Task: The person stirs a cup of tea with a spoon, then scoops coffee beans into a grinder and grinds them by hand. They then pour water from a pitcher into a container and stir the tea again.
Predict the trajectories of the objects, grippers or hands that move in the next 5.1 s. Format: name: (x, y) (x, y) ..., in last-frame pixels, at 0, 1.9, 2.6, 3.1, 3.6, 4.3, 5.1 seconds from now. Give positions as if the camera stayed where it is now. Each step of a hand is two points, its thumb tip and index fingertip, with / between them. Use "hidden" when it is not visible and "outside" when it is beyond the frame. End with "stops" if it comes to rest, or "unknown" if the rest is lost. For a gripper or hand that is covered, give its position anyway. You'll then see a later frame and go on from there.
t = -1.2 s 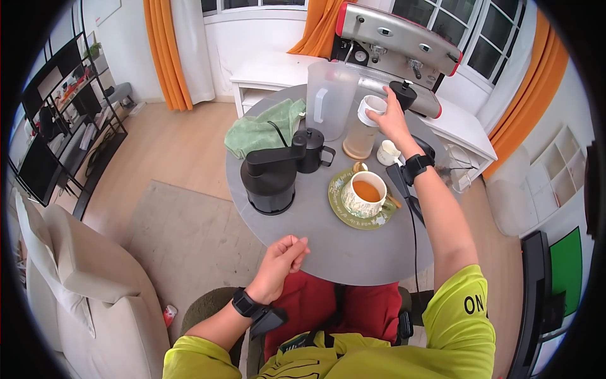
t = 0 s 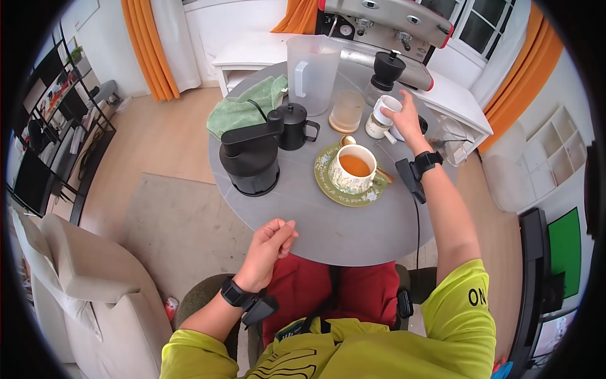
white cylindrical tea infuser: (386, 109) (365, 118) stops
right hand: (381, 108)/(401, 92) (339, 100)/(356, 66) stops

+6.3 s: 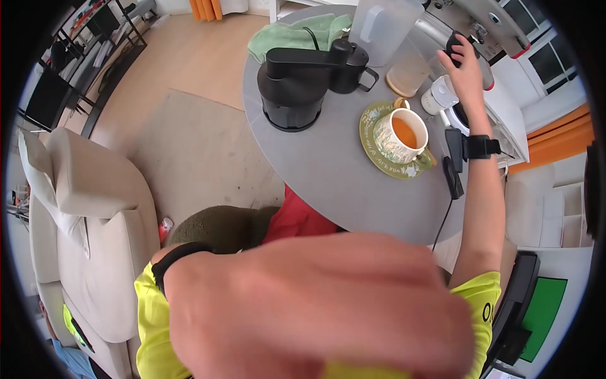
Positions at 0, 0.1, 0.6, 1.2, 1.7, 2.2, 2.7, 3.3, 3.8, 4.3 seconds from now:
white cylindrical tea infuser: (444, 91) (444, 91) (444, 91) (444, 91) (444, 91) (460, 96) (458, 87) (433, 49) (428, 52) (425, 55)
left hand: (431, 370)/outside (438, 343)/(404, 356) (460, 313)/(446, 323) (435, 315)/(432, 321) (408, 326)/(413, 330) (385, 289)/(391, 293) (354, 249)/(357, 256) (345, 218)/(331, 238) (343, 218)/(329, 235) (340, 212)/(328, 230)
right hand: (437, 51)/(456, 37) (449, 58)/(466, 44) (471, 81)/(484, 67) (475, 91)/(485, 80) (468, 92)/(480, 81) (441, 91)/(464, 73) (442, 87)/(463, 69) (420, 52)/(442, 31) unknown

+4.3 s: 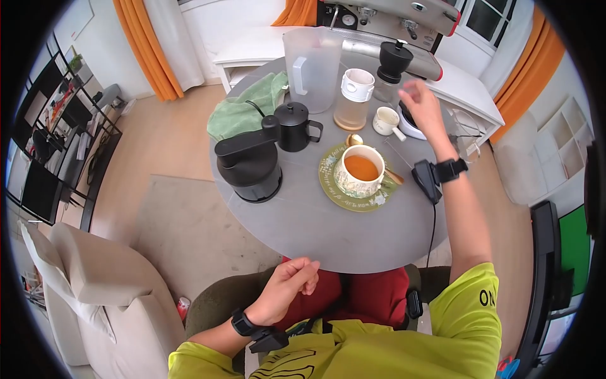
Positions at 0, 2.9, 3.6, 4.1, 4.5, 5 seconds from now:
small white cup with straight handle: (385, 120) (388, 50) (390, 120) (389, 123) stops
right hand: (399, 93)/(406, 87) (400, 69)/(400, 75) (402, 125)/(395, 135) (399, 128)/(391, 140) (405, 141)/(402, 144) (432, 125)/(435, 127)

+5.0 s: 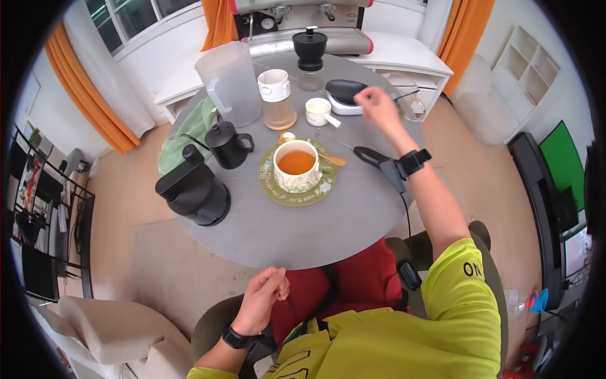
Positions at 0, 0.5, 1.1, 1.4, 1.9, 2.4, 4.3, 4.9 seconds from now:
black measuring scoop: (404, 96) (399, 98) (401, 98) (398, 90) (393, 95) (392, 101) (362, 82) (400, 66)
right hand: (358, 97)/(364, 98) (411, 87)/(416, 89) (414, 88)/(411, 84) (414, 83)/(411, 79) (405, 83)/(403, 80) (409, 86)/(407, 84) (378, 77)/(380, 73) (423, 60)/(420, 58)

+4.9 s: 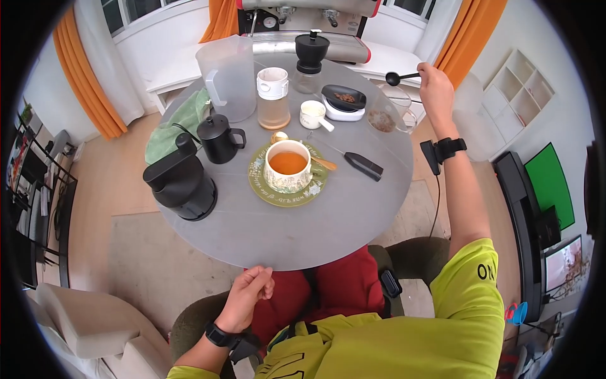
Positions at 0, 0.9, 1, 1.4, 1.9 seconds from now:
black measuring scoop: (400, 78) (389, 110) (389, 110) (399, 101) (382, 82)
right hand: (423, 74)/(420, 72) (408, 99)/(406, 100) (409, 100)/(406, 101) (426, 103)/(421, 103) (413, 86)/(409, 86)

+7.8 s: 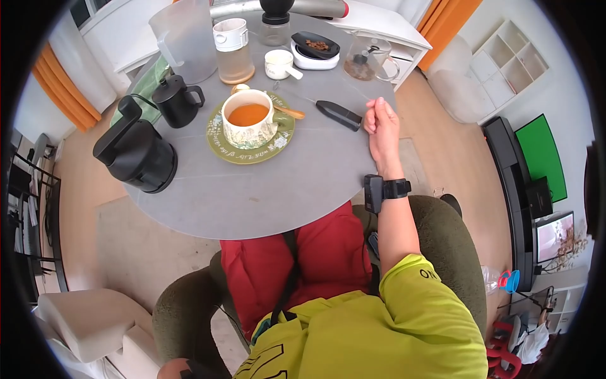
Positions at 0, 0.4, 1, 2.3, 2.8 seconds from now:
black oval bean dish: (315, 45) (315, 45) (315, 45) (311, 44) outside

